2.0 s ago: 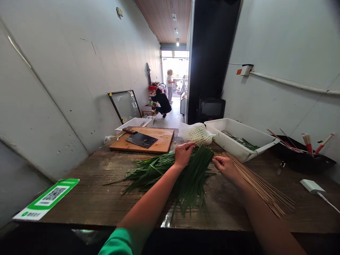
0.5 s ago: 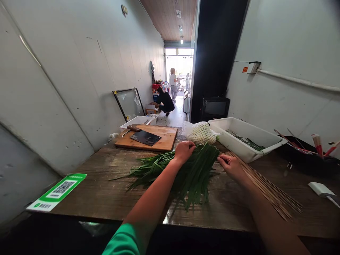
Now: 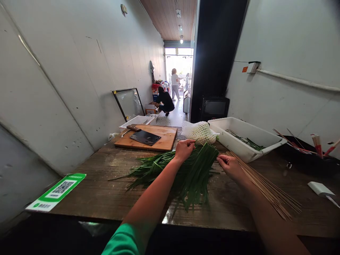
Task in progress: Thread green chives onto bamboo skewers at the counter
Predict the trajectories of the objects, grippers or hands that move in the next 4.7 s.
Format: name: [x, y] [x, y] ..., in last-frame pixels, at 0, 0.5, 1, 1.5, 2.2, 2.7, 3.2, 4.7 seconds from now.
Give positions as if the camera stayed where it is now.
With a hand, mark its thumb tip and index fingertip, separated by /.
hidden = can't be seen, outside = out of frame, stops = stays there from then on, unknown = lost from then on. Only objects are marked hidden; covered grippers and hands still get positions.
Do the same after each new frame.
left hand: [193, 143]/[196, 142] [195, 144]/[197, 142] [195, 144]/[197, 142] [196, 145]/[199, 144] [187, 151]/[186, 151] [191, 145]/[194, 143] [195, 145]/[198, 142] [195, 144]/[198, 142]

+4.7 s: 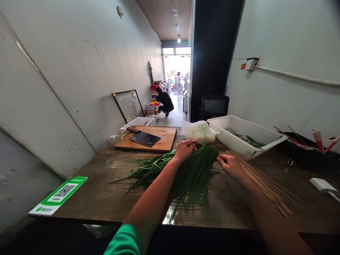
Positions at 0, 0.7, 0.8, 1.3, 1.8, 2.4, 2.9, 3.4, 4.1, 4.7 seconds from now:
left hand: [194, 144]/[197, 142] [197, 148]/[200, 147] [191, 144]/[194, 144] [188, 150]/[187, 151] [191, 144]/[190, 146] [194, 144]/[197, 143] [196, 143]/[198, 147] [195, 142]/[197, 143] [196, 143]/[198, 142] [201, 148]/[204, 146]

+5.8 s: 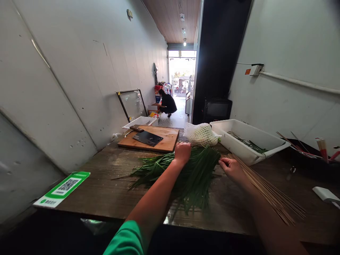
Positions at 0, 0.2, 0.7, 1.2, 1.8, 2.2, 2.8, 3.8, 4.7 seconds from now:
left hand: [190, 147]/[190, 148] [194, 146]/[196, 145] [199, 145]/[200, 146] [197, 145]/[199, 144] [198, 146]/[200, 144] [197, 146]/[200, 144] [197, 146]/[200, 144] [194, 146]/[194, 146] [197, 147]/[200, 146]

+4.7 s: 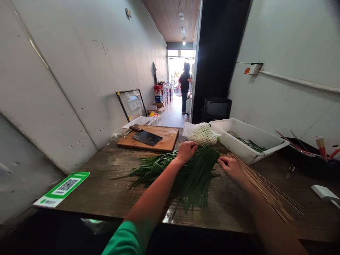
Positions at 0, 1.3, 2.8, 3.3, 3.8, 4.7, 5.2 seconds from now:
bamboo skewer threaded with green chives: [201, 174] [201, 173] [201, 173] [201, 173] [200, 173] [202, 166] [201, 166]
left hand: [196, 146]/[199, 146] [196, 145]/[198, 144] [196, 145]/[199, 144] [197, 146]/[200, 144] [201, 149]/[204, 148] [204, 148]/[204, 144] [198, 141]/[199, 141]

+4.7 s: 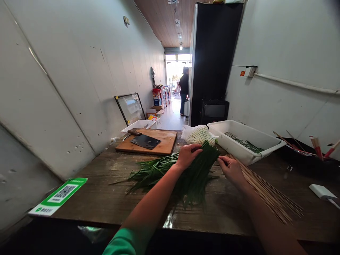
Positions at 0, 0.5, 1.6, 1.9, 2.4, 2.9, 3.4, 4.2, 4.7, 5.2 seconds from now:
bamboo skewer threaded with green chives: [200, 169] [200, 168] [199, 158] [194, 161] [192, 165] [198, 158] [197, 160] [200, 155] [223, 132] [218, 137]
pile of loose green chives: [154, 172] [154, 172] [154, 172] [154, 172] [154, 172] [154, 172] [154, 172] [154, 172] [179, 172] [176, 168]
left hand: [202, 150]/[202, 147] [196, 144]/[197, 144] [200, 155]/[206, 150] [197, 164]/[201, 166] [198, 171]/[199, 172] [192, 164]/[189, 160] [204, 137]/[203, 138] [203, 134]/[203, 135] [170, 195]/[180, 180] [173, 178]/[182, 167]
right hand: [218, 159]/[214, 159] [218, 159]/[215, 159] [219, 155]/[213, 155] [211, 150]/[207, 151] [208, 155]/[207, 156] [219, 150]/[215, 154] [219, 153]/[214, 153] [219, 152]/[216, 149] [239, 142]/[238, 142] [235, 144]/[236, 143]

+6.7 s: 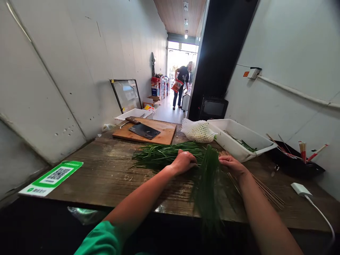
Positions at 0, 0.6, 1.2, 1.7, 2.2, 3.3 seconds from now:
bamboo skewer threaded with green chives: [209, 181] [199, 165] stops
left hand: [197, 165]/[196, 166] [190, 138]/[191, 139] [196, 140]/[197, 139] [194, 139]/[196, 139] [194, 140]/[196, 139] [198, 144]/[202, 143]
right hand: [220, 161]/[219, 163] [217, 155]/[213, 155] stops

